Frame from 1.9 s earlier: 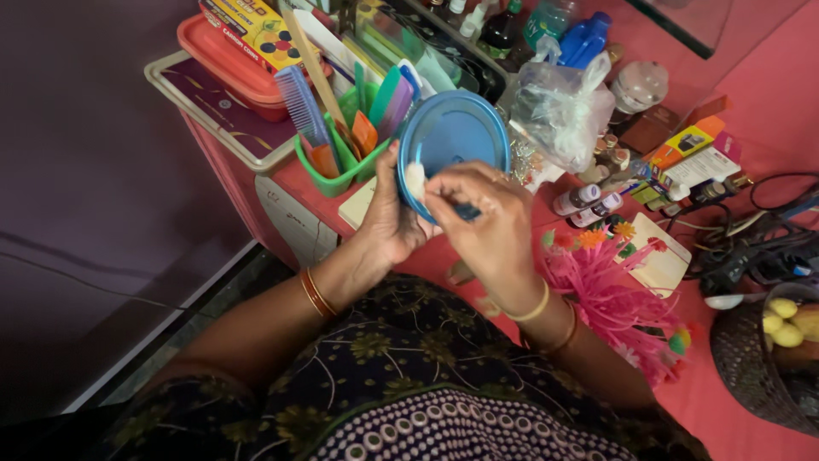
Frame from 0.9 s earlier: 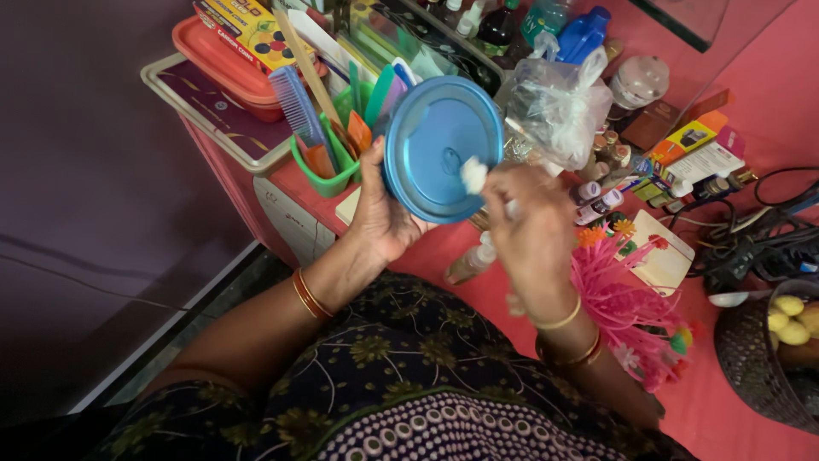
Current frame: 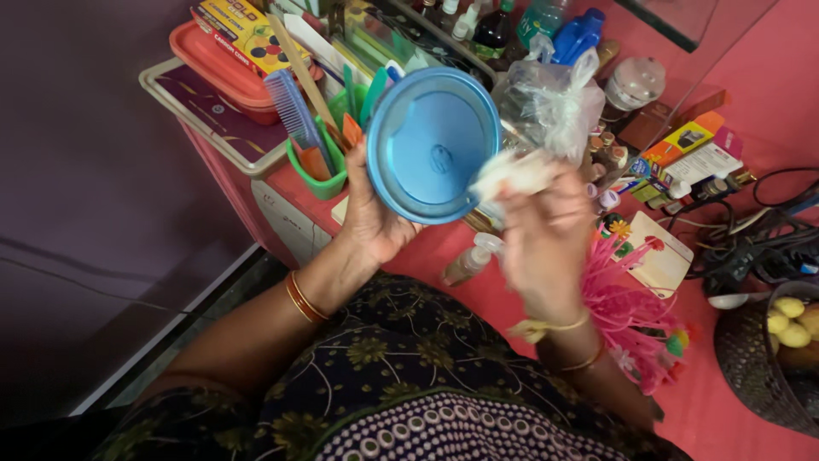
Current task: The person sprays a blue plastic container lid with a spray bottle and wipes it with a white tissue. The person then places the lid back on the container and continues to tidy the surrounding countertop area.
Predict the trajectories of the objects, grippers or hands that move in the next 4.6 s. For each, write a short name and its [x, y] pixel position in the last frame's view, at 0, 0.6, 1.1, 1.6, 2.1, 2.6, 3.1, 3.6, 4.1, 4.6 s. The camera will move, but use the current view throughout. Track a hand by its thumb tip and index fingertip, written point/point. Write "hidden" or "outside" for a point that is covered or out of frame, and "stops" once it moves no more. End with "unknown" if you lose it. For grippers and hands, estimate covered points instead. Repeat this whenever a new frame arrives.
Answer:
blue plastic container with lid: [433, 146] [439, 148] [436, 145] [440, 147] [452, 164] [436, 149] [443, 155] [450, 167] [442, 163] [442, 160]
white tissue: [509, 175] [511, 136] [440, 215] [436, 189] [500, 133] [427, 222] [447, 139] [527, 124] [463, 223] [431, 180]
left hand: [355, 140]/[430, 136] [366, 133]/[427, 135] [368, 133]/[422, 134] [369, 135]/[433, 140] [391, 144]/[447, 153] [373, 130]/[428, 143] [381, 133]/[437, 147] [400, 145]/[441, 157] [390, 145]/[428, 155] [417, 163]/[415, 134]
right hand: [509, 184]/[528, 170] [509, 167]/[495, 144] [455, 217]/[442, 205] [450, 200]/[440, 188] [497, 141]/[495, 116] [448, 222]/[418, 204] [461, 159]/[442, 139] [522, 137]/[522, 109] [475, 232]/[455, 222] [442, 202]/[438, 188]

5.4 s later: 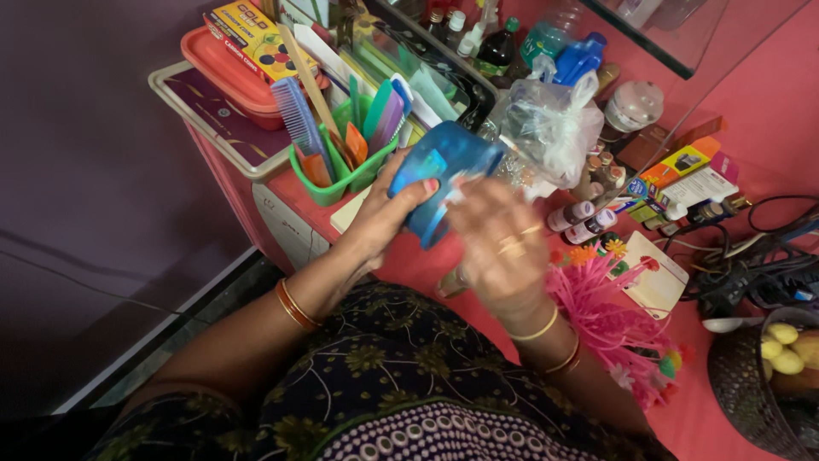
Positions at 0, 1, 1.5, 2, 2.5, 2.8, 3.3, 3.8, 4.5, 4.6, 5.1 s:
blue plastic container with lid: [444, 179] [458, 192] [449, 187] [477, 204] [489, 202] [497, 204] [505, 200] [506, 202] [517, 206] [521, 201] [525, 188]
white tissue: [458, 190] [526, 189] [496, 228] [511, 278] [492, 308] [612, 243] [509, 279] [592, 239] [563, 267] [636, 224] [564, 264]
left hand: [429, 183]/[429, 153] [428, 196]/[427, 163] [398, 188]/[430, 176] [414, 198]/[458, 194] [440, 194]/[468, 189] [449, 199]/[486, 194] [460, 201]/[486, 199] [461, 199]/[491, 201] [464, 197]/[499, 218] [467, 198]/[502, 222] [487, 206]/[492, 158]
right hand: [458, 221]/[446, 200] [522, 182]/[520, 174] [511, 231]/[512, 208] [542, 270]/[520, 264] [514, 305]/[512, 305] [609, 251]/[622, 229] [516, 288]/[518, 273] [590, 241]/[616, 220] [586, 252]/[572, 245] [642, 246]/[627, 233] [585, 271]/[562, 265]

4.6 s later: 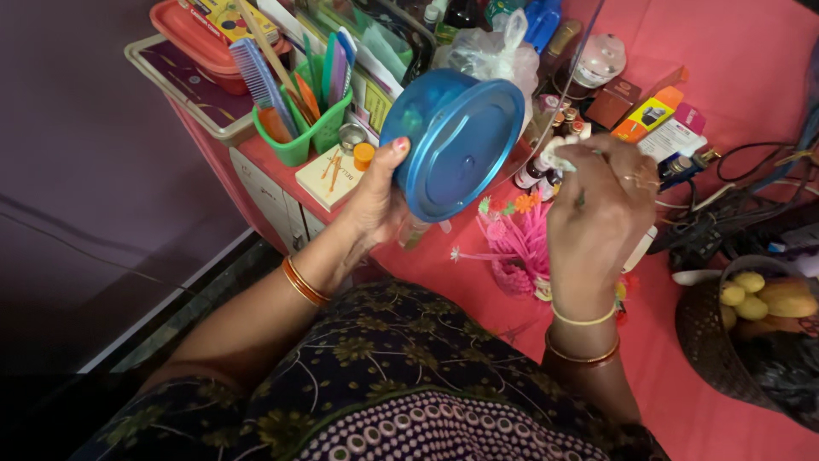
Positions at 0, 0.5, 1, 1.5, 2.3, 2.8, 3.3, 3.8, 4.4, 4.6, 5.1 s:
blue plastic container with lid: [454, 145] [457, 131] [450, 127] [453, 131] [441, 127] [463, 167] [450, 163] [440, 151] [441, 134] [449, 142] [452, 150]
white tissue: [557, 156] [491, 201] [459, 235] [445, 238] [549, 173] [487, 151] [500, 138] [487, 185] [443, 232] [505, 128] [538, 129]
left hand: [397, 142]/[443, 170] [413, 146]/[431, 107] [402, 137]/[422, 105] [406, 143]/[427, 112] [382, 122]/[425, 127] [407, 146]/[446, 161] [410, 150]/[436, 167] [393, 156]/[429, 150] [385, 137]/[427, 136] [391, 140]/[437, 146] [393, 143]/[439, 147]
right hand: [564, 178]/[547, 165] [512, 207]/[488, 202] [479, 226]/[471, 227] [468, 219]/[468, 211] [569, 190]/[556, 177] [494, 166]/[488, 152] [510, 136]/[499, 123] [489, 194]/[490, 169] [468, 237]/[454, 218] [511, 148]/[515, 112] [542, 147]/[551, 109]

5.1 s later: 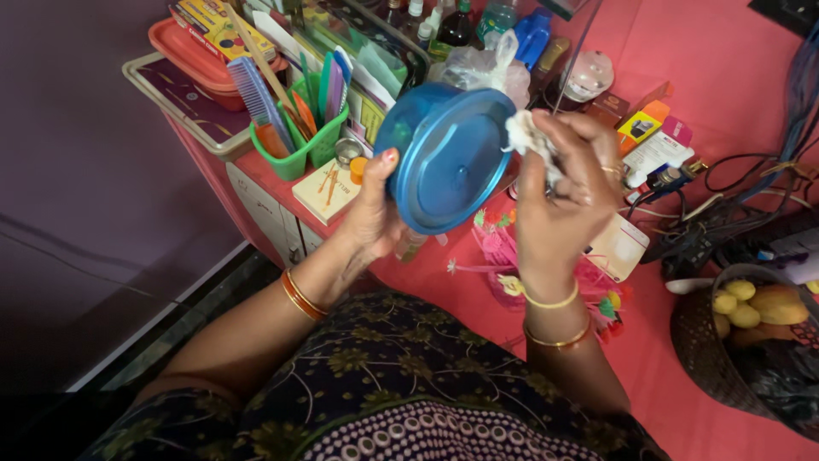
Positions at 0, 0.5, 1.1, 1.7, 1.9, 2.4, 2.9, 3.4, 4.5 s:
blue plastic container with lid: [447, 158] [424, 147] [453, 167] [424, 143] [416, 135] [419, 148] [415, 155] outside outside
white tissue: [527, 136] [448, 215] [449, 159] [470, 192] [434, 219] [440, 179] [412, 194] [482, 183] [507, 206]
left hand: [389, 152]/[433, 155] [364, 138]/[414, 137] [403, 149]/[445, 164] [374, 141]/[412, 139] [363, 137]/[400, 129] [362, 147]/[409, 142] [364, 152]/[408, 154] outside [137, 18]/[129, 10]
right hand: [532, 154]/[540, 117] [455, 231]/[441, 225] [449, 172]/[443, 160] [467, 203]/[466, 182] [430, 232]/[429, 206] [442, 192]/[434, 180] [424, 209]/[410, 197] [490, 195]/[491, 179] [514, 216]/[522, 193]

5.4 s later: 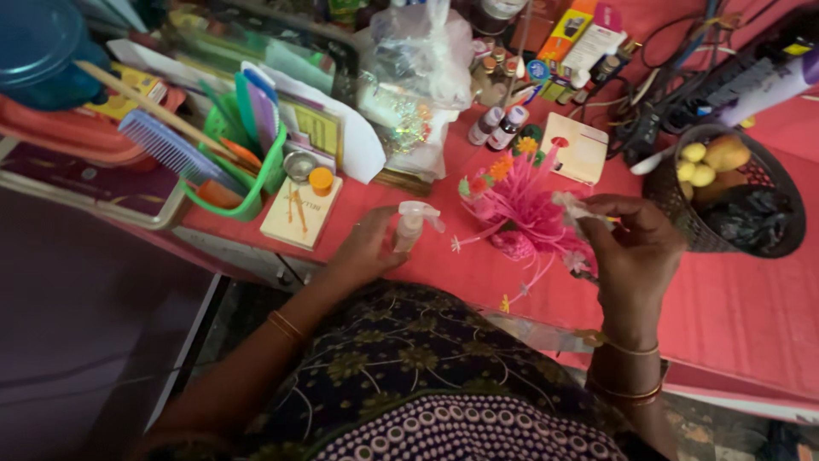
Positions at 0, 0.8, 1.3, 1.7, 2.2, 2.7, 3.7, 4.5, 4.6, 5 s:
white tissue: [576, 210] [571, 238] [655, 190] [636, 197] stops
small clear spray bottle: [409, 228] [422, 223] [418, 209] [412, 205] [408, 203] stops
dark medicine bottle with white cap: [507, 128] [507, 128] [507, 128] [507, 128] [507, 128] [522, 118] hidden [606, 67] stops
dark medicine bottle with white cap: [485, 125] [485, 125] [485, 125] [485, 125] [485, 125] [485, 125] [485, 125] [492, 113] [498, 108] [641, 43]
left hand: [408, 257]/[401, 210] [430, 247]/[418, 222] [441, 232]/[425, 219] [445, 231]/[432, 225] [445, 224]/[434, 219] stops
right hand: [587, 215]/[593, 204] [590, 242]/[595, 230] [681, 186]/[702, 192] [647, 157]/[658, 148] [560, 119]/[565, 91] [543, 127]/[540, 103] [589, 59]/[610, 35] [526, 112]/[524, 96] [535, 114]/[534, 86] [644, 54]/[679, 20]

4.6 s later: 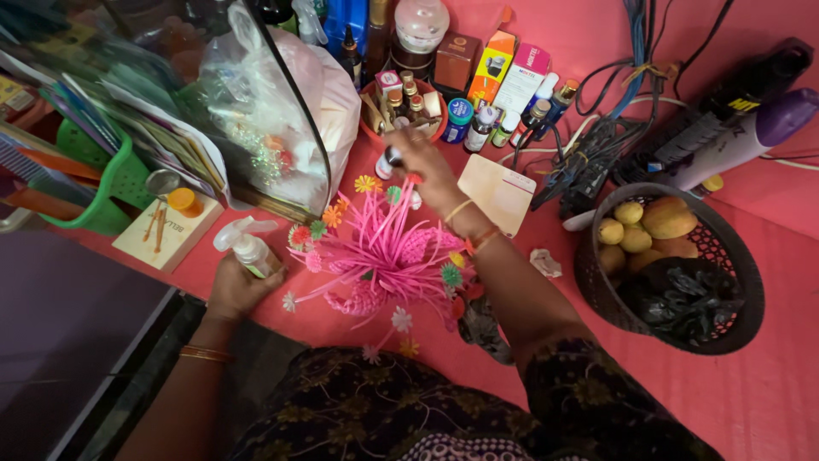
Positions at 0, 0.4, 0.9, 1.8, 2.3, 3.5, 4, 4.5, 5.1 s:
dark medicine bottle with white cap: [389, 160] [534, 105] [506, 130] stops
small green jar: [440, 183] [440, 183] [440, 183] [458, 158] hidden [449, 142] stops
small yellow-capped bottle: [431, 161] [431, 161] [431, 161] [431, 161] [431, 160] [530, 148] [571, 123] [532, 152] [477, 140]
right hand: [398, 172]/[386, 143] [521, 117]/[544, 85] [493, 141]/[512, 110] [454, 164]/[466, 141] [429, 162]/[442, 150] [521, 150]/[536, 140] [558, 123]/[577, 117] [532, 150]/[540, 140] [469, 144]/[484, 128]

